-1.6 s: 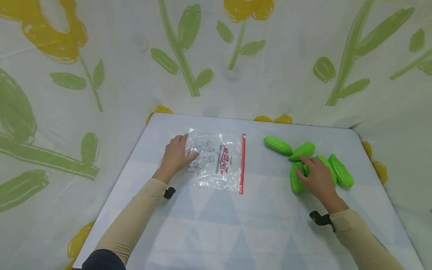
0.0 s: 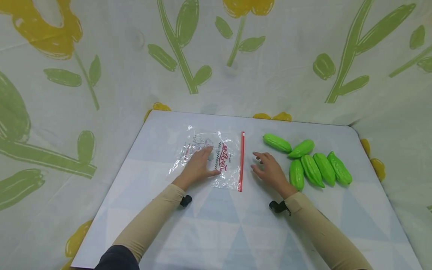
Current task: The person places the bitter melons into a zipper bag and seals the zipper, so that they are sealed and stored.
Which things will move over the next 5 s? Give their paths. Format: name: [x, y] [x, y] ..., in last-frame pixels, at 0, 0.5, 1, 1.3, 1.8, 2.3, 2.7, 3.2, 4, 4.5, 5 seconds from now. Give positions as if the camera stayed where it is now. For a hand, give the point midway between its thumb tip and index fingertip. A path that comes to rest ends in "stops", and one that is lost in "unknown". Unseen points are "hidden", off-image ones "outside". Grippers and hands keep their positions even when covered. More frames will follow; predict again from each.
clear zipper bag with red seal: [212, 159] [212, 158] [212, 157] [212, 157] [212, 157] [212, 157] [212, 156] [213, 155] [215, 151] [215, 150] [214, 158]
right hand: [251, 160] [248, 160] [247, 159] [247, 159] [247, 158] [246, 158] [245, 157] stops

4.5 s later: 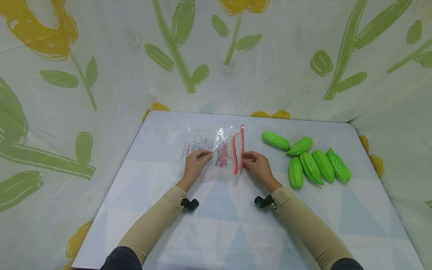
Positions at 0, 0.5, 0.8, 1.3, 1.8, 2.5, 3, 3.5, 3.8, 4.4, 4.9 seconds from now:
left hand: [210, 155] [213, 157] [218, 154] [238, 151] [241, 150] [233, 148] [233, 154] [236, 156] [234, 155] [226, 147] [223, 139]

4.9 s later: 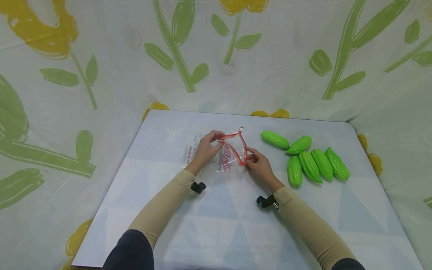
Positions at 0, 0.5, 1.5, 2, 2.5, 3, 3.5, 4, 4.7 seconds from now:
left hand: [222, 138] [224, 133] [223, 137] [226, 147] [216, 137] [223, 140] [226, 144] stops
right hand: [244, 155] [244, 155] [244, 154] [246, 152] [248, 152] [246, 152] [240, 151] [236, 153] [236, 148]

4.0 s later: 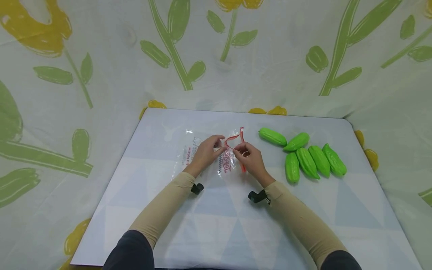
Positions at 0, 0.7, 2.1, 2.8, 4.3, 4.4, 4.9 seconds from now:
right hand: [233, 151] [233, 146] [243, 148] [241, 152] [247, 153] [248, 153] [256, 155]

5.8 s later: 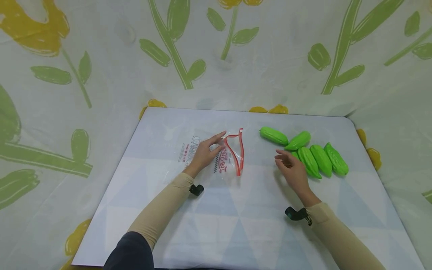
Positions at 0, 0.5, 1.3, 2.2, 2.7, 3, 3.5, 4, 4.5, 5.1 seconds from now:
green bitter melon: [295, 159] [295, 159] [293, 167] [284, 165] [278, 163] [271, 161] [259, 160] [251, 159] [247, 158] [242, 157]
right hand: [276, 156] [290, 158] [294, 167] [284, 167] [279, 165] [273, 163] [260, 163] [252, 162] [249, 161] [243, 159]

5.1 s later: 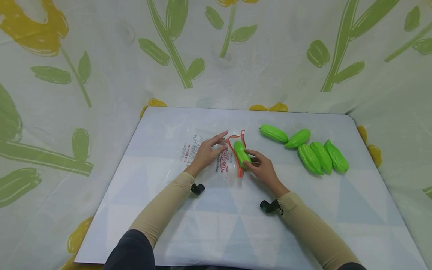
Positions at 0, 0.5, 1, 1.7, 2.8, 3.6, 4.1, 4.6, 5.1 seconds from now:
right hand: [243, 157] [245, 158] [242, 158] [240, 159] [245, 158] [263, 154] [280, 153] [296, 152] [310, 152]

